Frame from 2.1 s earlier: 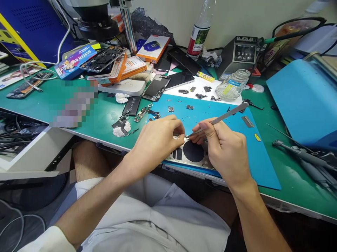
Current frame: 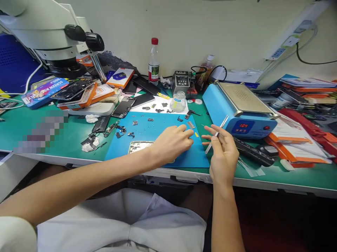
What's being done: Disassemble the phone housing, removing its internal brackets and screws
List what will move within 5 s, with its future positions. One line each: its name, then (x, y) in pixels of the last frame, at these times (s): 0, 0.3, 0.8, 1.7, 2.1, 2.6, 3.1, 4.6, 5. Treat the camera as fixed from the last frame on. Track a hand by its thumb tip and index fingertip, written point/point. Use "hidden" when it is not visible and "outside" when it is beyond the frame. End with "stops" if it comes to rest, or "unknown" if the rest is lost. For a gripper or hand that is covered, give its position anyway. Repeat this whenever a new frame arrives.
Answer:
metal tweezers: (216, 135) (222, 136) (213, 133) (149, 127) (157, 128) (158, 120) (161, 124) (155, 130) (157, 132)
left hand: (181, 143)/(185, 147) (186, 142)/(192, 148) (149, 121)/(149, 125) (122, 124)/(123, 125) (130, 130)/(127, 129) (131, 133)/(128, 134) (133, 133)/(131, 137) (133, 140)/(140, 140) (132, 141)/(140, 140)
right hand: (212, 134)/(213, 127) (208, 134)/(223, 135) (200, 129)/(196, 132) (137, 126)/(138, 126) (140, 128)/(144, 128) (139, 127)/(139, 126) (134, 134)/(140, 132) (141, 137)/(140, 135) (142, 138)/(141, 136)

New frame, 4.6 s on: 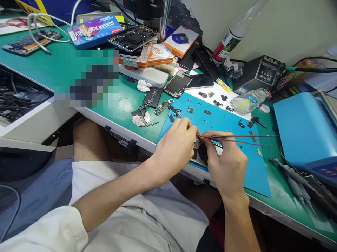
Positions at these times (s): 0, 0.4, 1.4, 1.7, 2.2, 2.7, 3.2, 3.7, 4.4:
metal tweezers: (237, 139) (240, 143) (251, 140) (249, 142) (248, 147) (242, 146) outside outside (310, 177)
left hand: (188, 134)/(195, 137) (186, 135)/(195, 137) (197, 143)/(200, 138) (200, 156)/(198, 142) (198, 165)/(200, 141) (198, 163)/(200, 142) (203, 158)/(208, 134) (245, 142)/(239, 145) (185, 164)/(196, 145)
right hand: (204, 138)/(204, 135) (204, 139)/(205, 137) (209, 136)/(213, 135) (218, 136)/(214, 137) (214, 139)/(210, 139) (211, 138)/(207, 138) (301, 167)/(298, 161) (327, 178)/(302, 166) (306, 174)/(301, 167)

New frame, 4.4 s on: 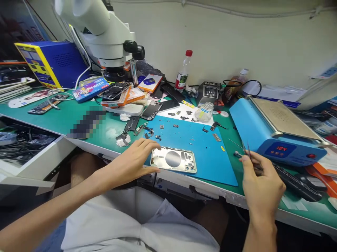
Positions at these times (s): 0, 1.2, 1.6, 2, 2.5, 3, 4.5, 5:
metal tweezers: (250, 157) hidden hidden hidden (139, 124) (137, 124) (170, 159) (174, 178)
black flex cable assembly: (123, 138) (120, 136) (113, 132) (112, 133) (114, 131) (114, 131) (137, 164) (143, 172)
left hand: (158, 168)/(161, 150) (123, 131)/(122, 132) (118, 130)/(121, 128) (118, 132)/(123, 126) (119, 128)/(121, 128) (119, 129)/(121, 127) (153, 159)/(150, 159) (154, 172)/(153, 172)

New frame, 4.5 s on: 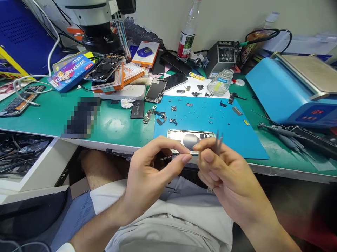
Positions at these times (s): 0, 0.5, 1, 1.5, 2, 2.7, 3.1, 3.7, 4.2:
metal tweezers: (216, 150) (227, 174) (239, 199) (229, 200) (212, 199) (209, 218) (212, 215) (210, 218) (224, 226)
black flex cable assembly: (167, 161) (176, 169) (182, 171) (182, 181) (177, 185) (175, 192) (176, 192) (172, 193) (176, 200)
left hand: (189, 152)/(186, 153) (195, 169)/(194, 170) (193, 173)/(192, 148) (192, 182)/(199, 147) (192, 187)/(190, 148) (185, 190)/(186, 156) (185, 191)/(189, 159) (185, 190)/(185, 159) (189, 201)/(192, 169)
right hand: (198, 149)/(197, 151) (201, 171)/(198, 167) (204, 176)/(204, 174) (199, 181)/(197, 177) (194, 180)/(193, 181) (195, 191)/(190, 190) (195, 190)/(191, 188) (200, 195)/(187, 191) (203, 200)/(200, 200)

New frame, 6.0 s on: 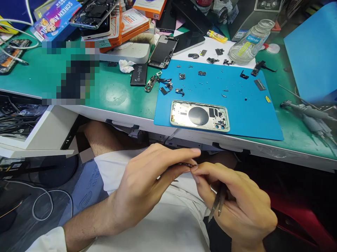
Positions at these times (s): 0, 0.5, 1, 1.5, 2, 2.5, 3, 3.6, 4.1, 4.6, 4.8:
metal tweezers: (219, 198) (225, 182) (195, 106) (189, 86) (190, 76) (207, 77) (202, 88) (195, 88) (196, 87) (197, 83) (195, 82)
black flex cable assembly: (182, 166) (186, 161) (150, 99) (140, 85) (144, 81) (153, 72) (162, 86) hidden hidden hidden (169, 88)
left hand: (186, 169)/(201, 151) (193, 164)/(210, 151) (163, 95)/(169, 91) (157, 81)/(156, 77) (163, 75)/(162, 66) (172, 78)/(157, 16) (174, 86)/(172, 29) (167, 88)/(177, 52) (166, 89)/(174, 51) (166, 90)/(176, 53) (170, 90)/(178, 62)
right hand: (194, 171)/(191, 170) (197, 166)/(198, 163) (176, 102)/(170, 99) (170, 87)/(168, 84) (169, 76)/(163, 69) (185, 71)/(182, 84) (178, 81)/(179, 96) (181, 86)/(179, 96) (176, 83)/(176, 93) (171, 84)/(177, 94) (171, 82)/(177, 95)

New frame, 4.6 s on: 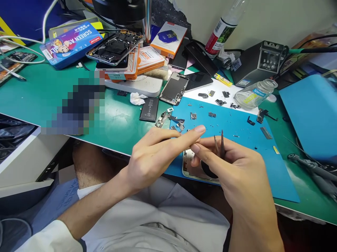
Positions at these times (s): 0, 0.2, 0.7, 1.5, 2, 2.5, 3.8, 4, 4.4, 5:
metal tweezers: (220, 149) (219, 148) (215, 147) (213, 149) (213, 148) (209, 135) (160, 112) (161, 111) (164, 113) (164, 115)
black flex cable assembly: hidden (187, 146) (186, 147) (173, 153) (172, 151) (135, 132) (121, 123) stops
small circuit board with silver bracket: (164, 117) (164, 117) (164, 117) (164, 117) (164, 117) (164, 117) (156, 113) (156, 113) (159, 114) (158, 115)
left hand: (182, 145)/(208, 128) (186, 146)/(205, 131) (186, 147)/(196, 145) (186, 148)/(191, 149) (186, 150)/(188, 149) (149, 133)/(149, 132) (132, 120)/(132, 118) stops
right hand: (190, 143)/(192, 147) (191, 143)/(192, 149) (190, 146)/(190, 149) (188, 147)/(197, 162) (187, 147)/(197, 162) (208, 137)/(195, 131) (148, 112)/(151, 115) (146, 110)/(151, 113) (155, 109)/(156, 107) (154, 111)/(160, 116)

